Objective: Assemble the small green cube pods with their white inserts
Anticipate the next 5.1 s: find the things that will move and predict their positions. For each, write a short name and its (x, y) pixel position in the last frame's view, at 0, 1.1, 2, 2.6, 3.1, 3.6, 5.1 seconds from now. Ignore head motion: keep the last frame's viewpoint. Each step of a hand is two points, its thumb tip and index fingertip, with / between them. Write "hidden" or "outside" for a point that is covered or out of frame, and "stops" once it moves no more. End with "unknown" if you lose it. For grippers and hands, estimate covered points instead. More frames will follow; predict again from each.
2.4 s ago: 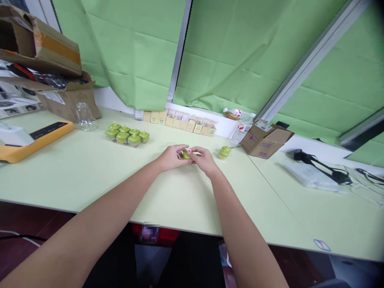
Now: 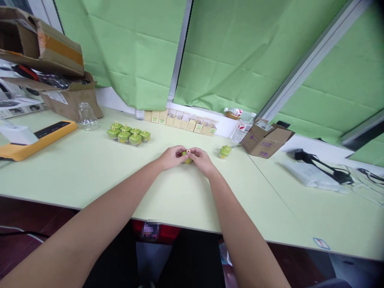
green cube pod with clear base: (187, 157) (186, 157) (187, 157) (187, 157) (187, 157) (205, 155) (231, 160)
green cube pod lid: (145, 134) (145, 134) (145, 134) (145, 134) (145, 134) (145, 134) (182, 153)
left hand: (189, 157)/(188, 155) (190, 158)/(190, 156) (190, 158)/(190, 156) (190, 158)/(190, 156) (191, 159)/(190, 157) (182, 150)/(181, 151) (186, 156)/(189, 150)
right hand: (187, 153)/(187, 153) (186, 153)/(188, 155) (186, 153)/(188, 155) (186, 153)/(188, 155) (186, 154)/(188, 155) (207, 150)/(205, 151) (189, 153)/(188, 153)

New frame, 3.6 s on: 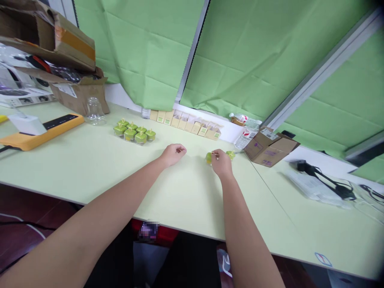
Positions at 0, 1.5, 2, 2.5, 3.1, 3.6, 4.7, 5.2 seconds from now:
green cube pod with clear base: (209, 158) (235, 166) stops
green cube pod lid: (151, 134) (187, 156) (189, 156) (197, 155) (196, 156) (193, 157) (189, 154) (188, 153)
left hand: (186, 151)/(185, 152) (190, 158)/(193, 152) (194, 165)/(192, 149) (184, 153)/(189, 143) (191, 161)/(203, 155) (192, 163)/(203, 154) (191, 161)/(191, 152) (190, 160)/(194, 152)
right hand: (211, 154)/(209, 155) (193, 156)/(192, 155) (192, 153)/(193, 155) (194, 154)/(197, 152) (191, 155)/(191, 155) (193, 156)/(191, 156) (196, 162)/(195, 154) (191, 155)/(189, 155)

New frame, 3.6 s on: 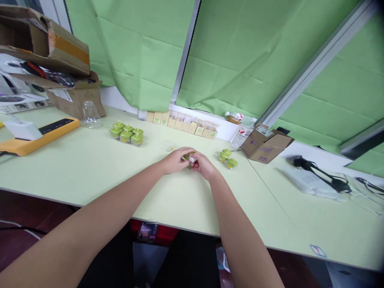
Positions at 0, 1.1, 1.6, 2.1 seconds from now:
left hand: (188, 162)/(199, 153) (188, 161)/(187, 152) (186, 159)/(190, 151) (189, 160)/(192, 151)

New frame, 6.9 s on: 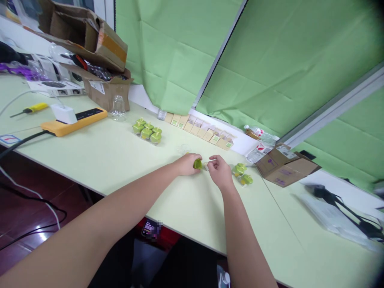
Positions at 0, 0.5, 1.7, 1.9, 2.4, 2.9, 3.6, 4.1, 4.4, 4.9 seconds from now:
green cube pod lid: (197, 164) (197, 165) hidden hidden (198, 164) (199, 164) (206, 159) (209, 158) stops
left hand: (199, 171)/(202, 162) (198, 170)/(203, 167) (198, 171)/(204, 170) (197, 169)/(204, 169) (200, 168)/(203, 166) (202, 168)/(206, 166) (210, 164)/(212, 154) (206, 159)/(206, 157) stops
right hand: (210, 164)/(208, 161) (200, 165)/(199, 164) (201, 168)/(198, 170) (202, 166)/(198, 167) (201, 164)/(198, 163) (202, 163)/(202, 163) (206, 160)/(207, 159) stops

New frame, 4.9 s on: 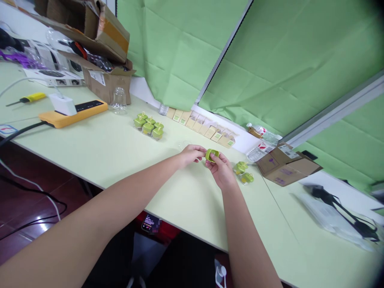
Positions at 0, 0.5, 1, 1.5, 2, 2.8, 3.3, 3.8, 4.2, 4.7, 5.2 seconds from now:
green cube pod lid: (212, 155) (211, 156) (210, 155) (210, 155) (210, 155) (209, 154) (206, 150) (203, 152) (203, 154) (203, 152) (203, 151)
white pod insert with stem: hidden hidden hidden hidden hidden hidden (210, 164) (205, 161) (209, 155) stops
left hand: (206, 156)/(207, 154) (206, 157)/(207, 155) (206, 156)/(207, 155) (206, 157)/(207, 155) (206, 157)/(207, 156) (206, 153)/(206, 154) (202, 150)/(203, 152) (200, 150)/(200, 152) (201, 151)/(200, 152) (201, 149)/(200, 151) (202, 148)/(200, 150)
right hand: (211, 154)/(211, 153) (209, 156)/(210, 155) (208, 156)/(210, 154) (208, 156)/(210, 154) (208, 156)/(210, 155) (209, 154)/(215, 156) (219, 165)/(221, 163) (203, 162)/(206, 158) (208, 155)/(211, 154) stops

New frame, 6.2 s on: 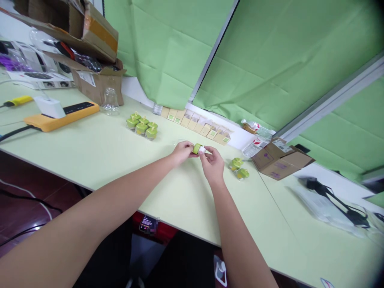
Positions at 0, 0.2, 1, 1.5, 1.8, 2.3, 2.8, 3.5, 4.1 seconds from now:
left hand: (195, 147)/(194, 148) (198, 145)/(196, 147) (200, 144)/(202, 146) (201, 144)/(203, 146) (203, 145)/(205, 146) (203, 145)/(204, 147) (203, 144)/(204, 146) (204, 144)/(206, 147) (200, 143)/(203, 148)
right hand: (200, 152)/(203, 147) (201, 151)/(204, 148) (203, 151)/(206, 147) (203, 151)/(206, 148) (209, 148)/(209, 147) stops

